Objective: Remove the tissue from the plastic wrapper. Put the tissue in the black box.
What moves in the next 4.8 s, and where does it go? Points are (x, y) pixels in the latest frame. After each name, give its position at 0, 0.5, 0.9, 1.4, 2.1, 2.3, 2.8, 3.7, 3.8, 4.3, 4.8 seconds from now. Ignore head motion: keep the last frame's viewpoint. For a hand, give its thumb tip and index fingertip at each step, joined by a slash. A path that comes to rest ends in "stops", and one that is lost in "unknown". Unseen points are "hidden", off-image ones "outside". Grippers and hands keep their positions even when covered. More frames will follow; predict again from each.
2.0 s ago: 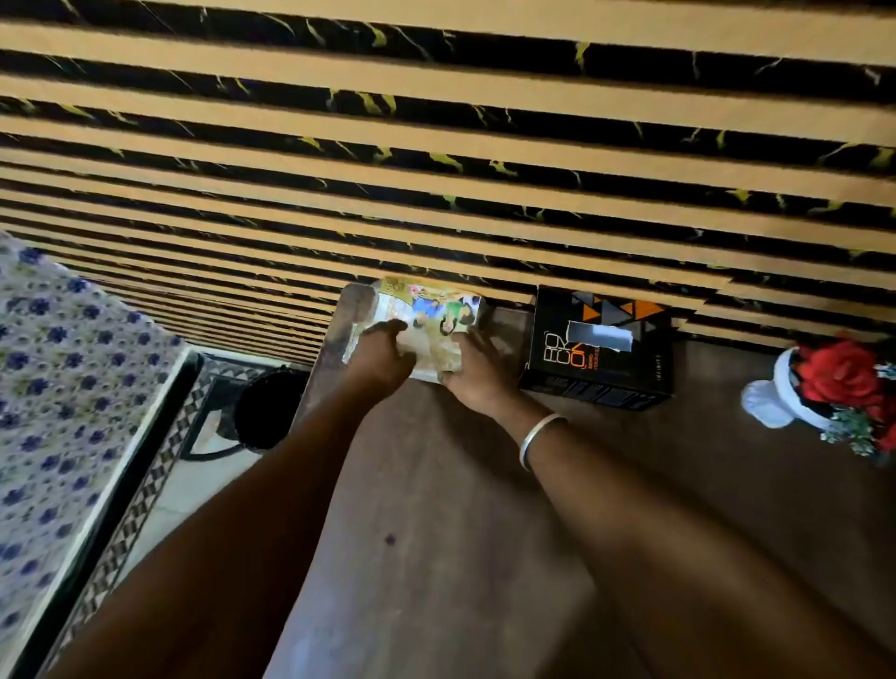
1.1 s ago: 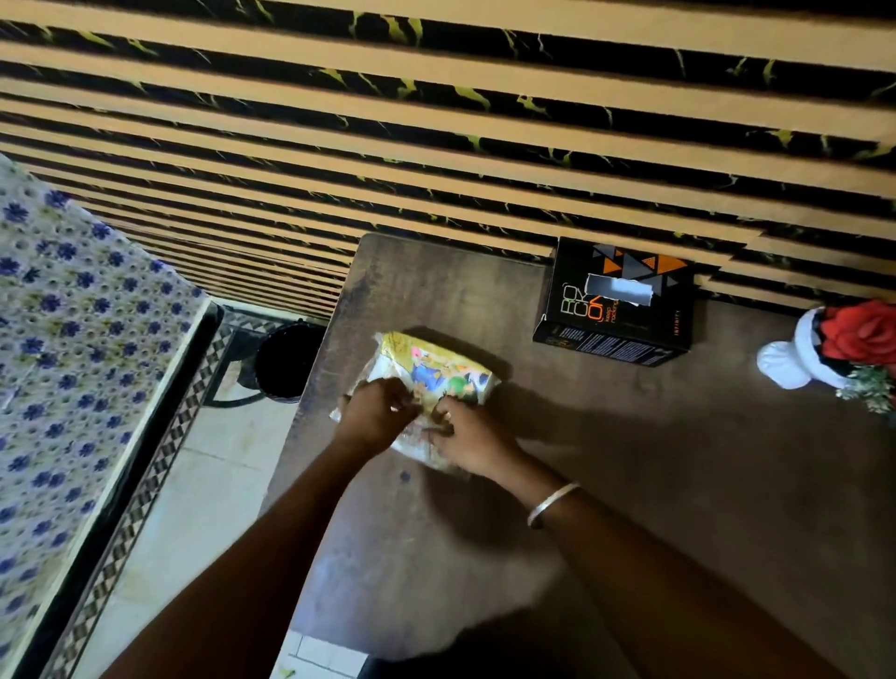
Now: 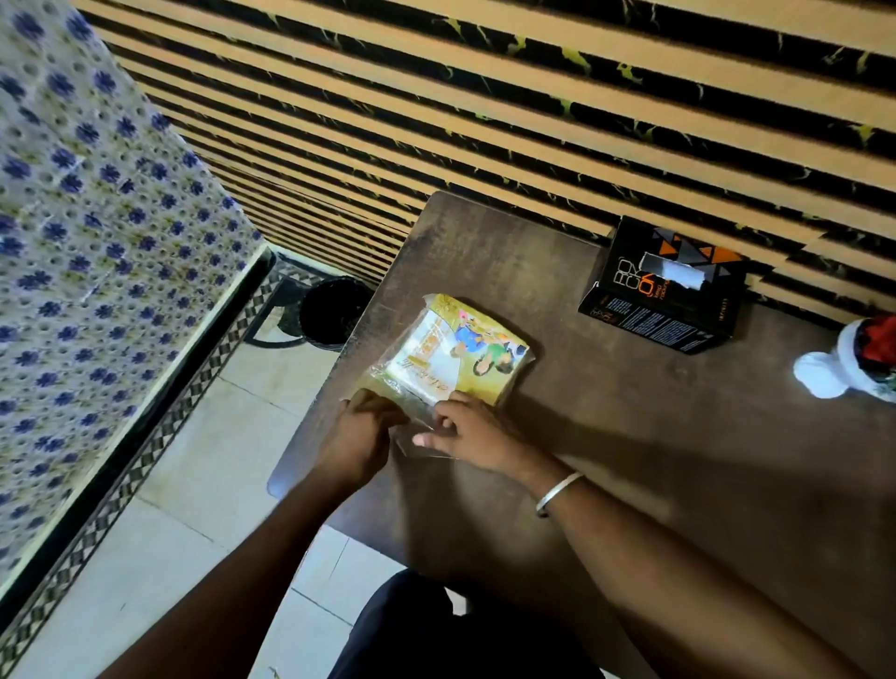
clear and yellow plastic wrapper: (448, 364) (442, 362) (445, 370) (440, 378) (457, 385) (461, 382) (515, 354) (471, 304) (471, 301) (476, 292) (476, 292)
white tissue stack with orange border: (444, 360) (441, 354) (447, 360) (442, 369) (457, 373) (458, 371) (399, 365) (440, 443) (443, 438) (442, 412) (445, 410)
left hand: (375, 429)/(405, 425) (419, 429)/(425, 430) (408, 407)/(420, 414) (443, 387)/(434, 379) (468, 392)/(467, 381) (469, 392)/(470, 381) (392, 379)/(383, 355) (426, 443)/(435, 423) (428, 436)/(437, 417) (422, 380)/(409, 366) (412, 392)/(390, 378)
right hand: (417, 438)/(438, 430) (435, 404)/(444, 412) (408, 445)/(417, 437) (476, 335)/(504, 327) (510, 342)/(523, 338) (521, 340)/(514, 342) (582, 347)/(571, 351) (539, 302)/(535, 295) (527, 300)/(534, 293) (521, 330)/(570, 323) (445, 426)/(466, 438)

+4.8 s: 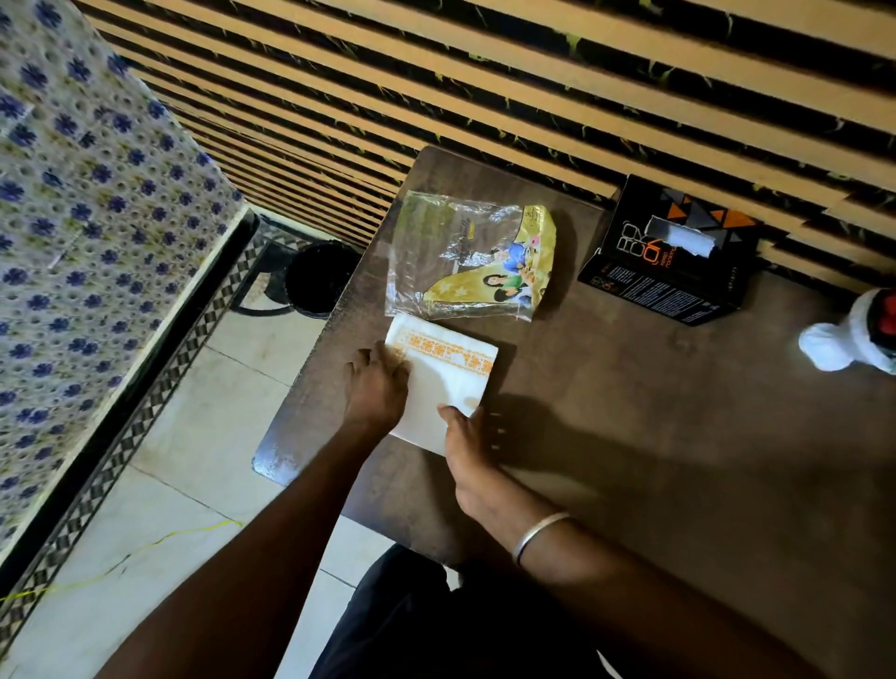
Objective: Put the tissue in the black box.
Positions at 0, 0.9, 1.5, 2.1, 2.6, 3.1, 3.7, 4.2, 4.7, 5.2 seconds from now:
black box with orange triangles: (672, 249) (672, 249) (677, 250) (686, 266) (702, 398) (689, 421) (694, 425) (686, 418) stops
left hand: (401, 366)/(378, 351) (400, 352)/(380, 333) (642, 271)/(619, 238) (655, 275)/(632, 250) (662, 435)/(628, 378) (629, 471)/(610, 412) (602, 441)/(607, 394) (587, 433)/(596, 401) (551, 408)/(560, 432) (553, 426)/(587, 374)
right hand: (435, 403)/(458, 412) (454, 386)/(474, 395) (724, 295)/(720, 322) (732, 310)/(715, 316) (743, 459)/(772, 460) (757, 483)/(804, 502) (594, 465)/(650, 347) (605, 452)/(647, 349) (601, 407)/(614, 378) (602, 394)/(627, 337)

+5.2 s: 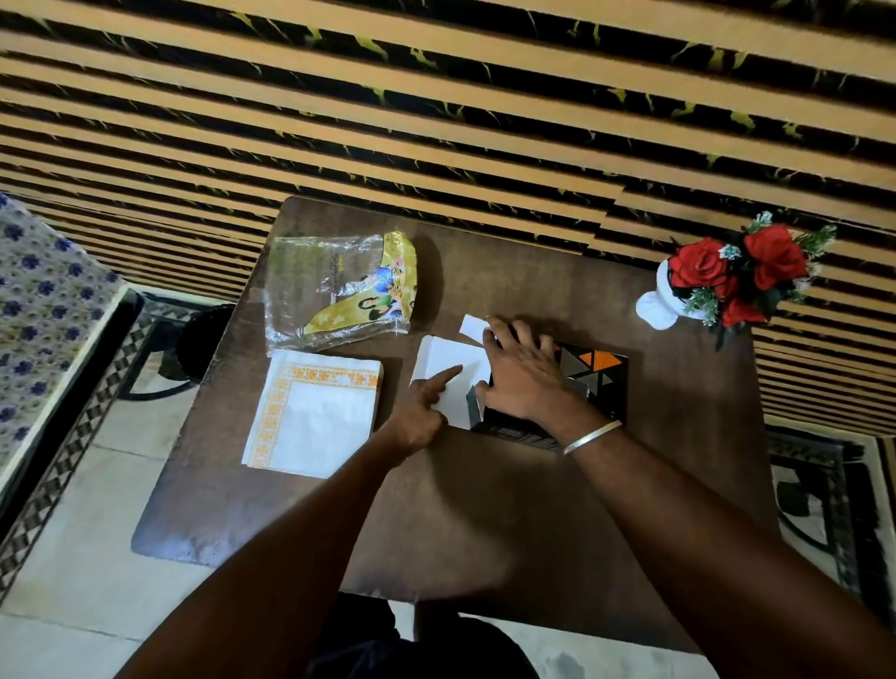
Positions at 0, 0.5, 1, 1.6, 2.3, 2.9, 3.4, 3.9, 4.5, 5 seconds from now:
white tissue stack with orange border: (314, 414) (314, 414) (314, 414) (314, 414) (322, 415) (328, 418) (344, 415) (322, 385) (447, 377) (437, 394)
left hand: (441, 424)/(462, 369) (445, 401)/(450, 406) (483, 433)/(441, 381) (309, 377)/(239, 369) (325, 414)/(285, 414) (307, 415)/(307, 415) (314, 425)/(325, 398) (292, 396)/(277, 390) (409, 391)/(432, 386) (397, 418)/(411, 405)
right hand: (475, 382)/(488, 329) (466, 407)/(489, 317) (471, 438)/(487, 325) (478, 437)/(469, 347) (477, 442)/(471, 350) (476, 440)/(471, 347) (477, 438)/(471, 346) (478, 441)/(474, 341) (478, 453)/(495, 342) (481, 445)/(488, 336)

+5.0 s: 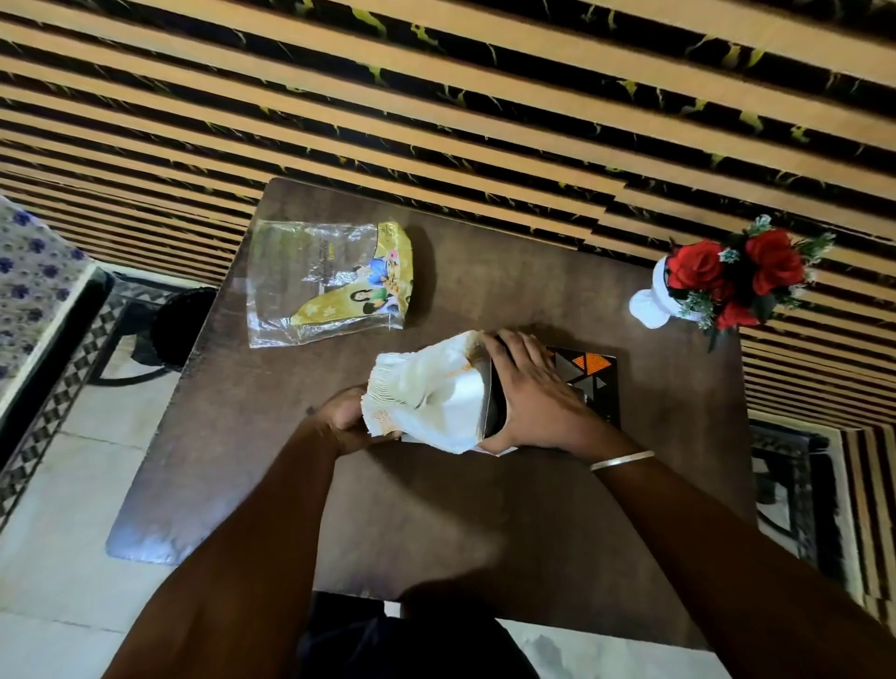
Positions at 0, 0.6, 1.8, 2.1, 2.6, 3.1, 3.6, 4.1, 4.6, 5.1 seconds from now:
white tissue stack with orange border: (430, 392) (445, 398) (461, 403) (463, 407) (467, 409) (471, 407) hidden hidden hidden hidden
left hand: (389, 416)/(403, 403) (417, 397)/(428, 393) (464, 422)/(472, 391) (463, 405)/(479, 393) (476, 396)/(470, 384) (475, 410)/(470, 399) (482, 416)/(471, 397) (460, 448)/(477, 401) (416, 432)/(439, 428) (473, 433)/(483, 408)
right hand: (476, 448)/(485, 335) (478, 459)/(479, 339) (474, 462)/(472, 344) (474, 464)/(468, 345) (471, 461)/(466, 345) (467, 460)/(463, 345) (460, 459)/(458, 346) (457, 469)/(465, 345) (474, 469)/(476, 353) (481, 457)/(470, 354)

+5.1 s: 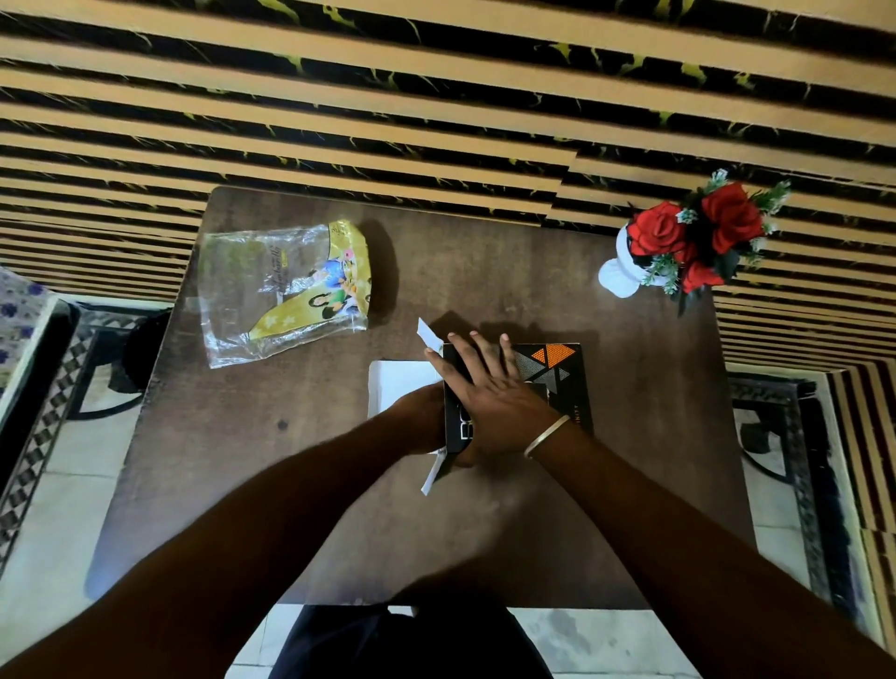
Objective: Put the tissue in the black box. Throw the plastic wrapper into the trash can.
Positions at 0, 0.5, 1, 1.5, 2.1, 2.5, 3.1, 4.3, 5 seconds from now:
white tissue stack with orange border: hidden hidden hidden (511, 398) (512, 397) (516, 398) (507, 343) (476, 213) (470, 215)
black box with orange triangles: (518, 396) (521, 395) (520, 395) (511, 394) (506, 393) (506, 394) (498, 346) (470, 250) (491, 239)
left hand: (450, 427)/(459, 400) (384, 414)/(376, 364) (398, 374)/(406, 371) (438, 383)/(434, 363) (454, 382)/(453, 378) (459, 381)/(425, 356) (453, 321)/(438, 302) (413, 179)/(391, 171) (276, 325)/(227, 257)
right hand: (458, 451)/(435, 348) (422, 442)/(404, 350) (437, 374)/(436, 340) (543, 355)/(565, 342) (545, 355)/(569, 337) (564, 349)/(593, 334) (557, 333)/(566, 325) (521, 203)/(549, 191) (351, 315)/(335, 233)

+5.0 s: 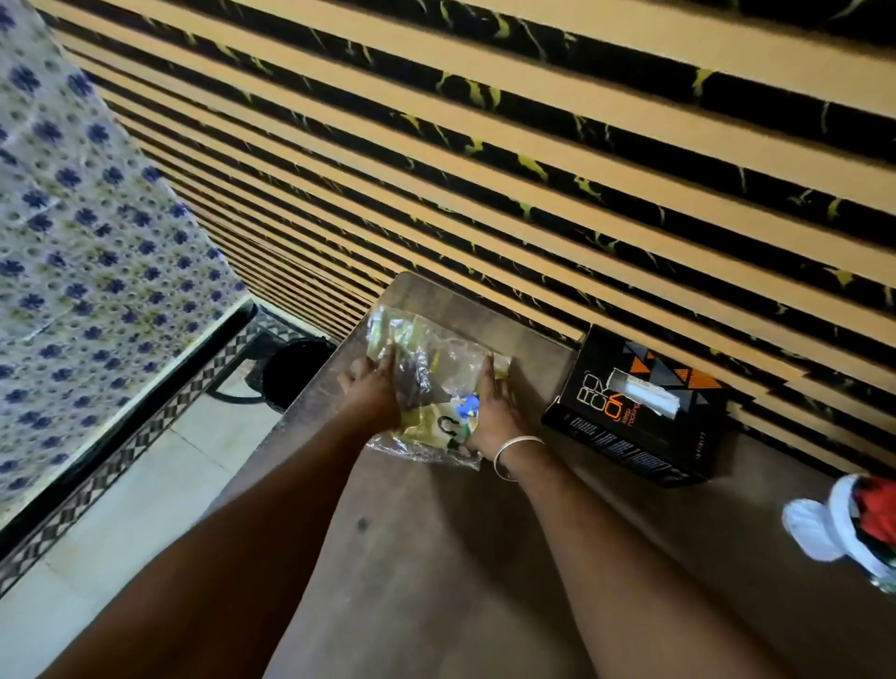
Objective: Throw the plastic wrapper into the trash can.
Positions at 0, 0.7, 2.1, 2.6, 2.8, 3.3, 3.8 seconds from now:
clear and yellow plastic wrapper: (434, 388) (414, 441) (79, 372) (201, 336) (245, 347) (299, 359) (300, 370)
left hand: (400, 419)/(387, 341) (404, 449)/(407, 454) (45, 380)/(58, 373) (179, 343)/(192, 343) (229, 349)/(240, 343) (282, 370)/(288, 370) (288, 380)/(291, 381)
right hand: (472, 438)/(490, 353) (438, 453)/(421, 428) (80, 391)/(87, 370) (199, 349)/(210, 340) (250, 360)/(259, 351) (298, 376)/(304, 376) (298, 376)/(304, 380)

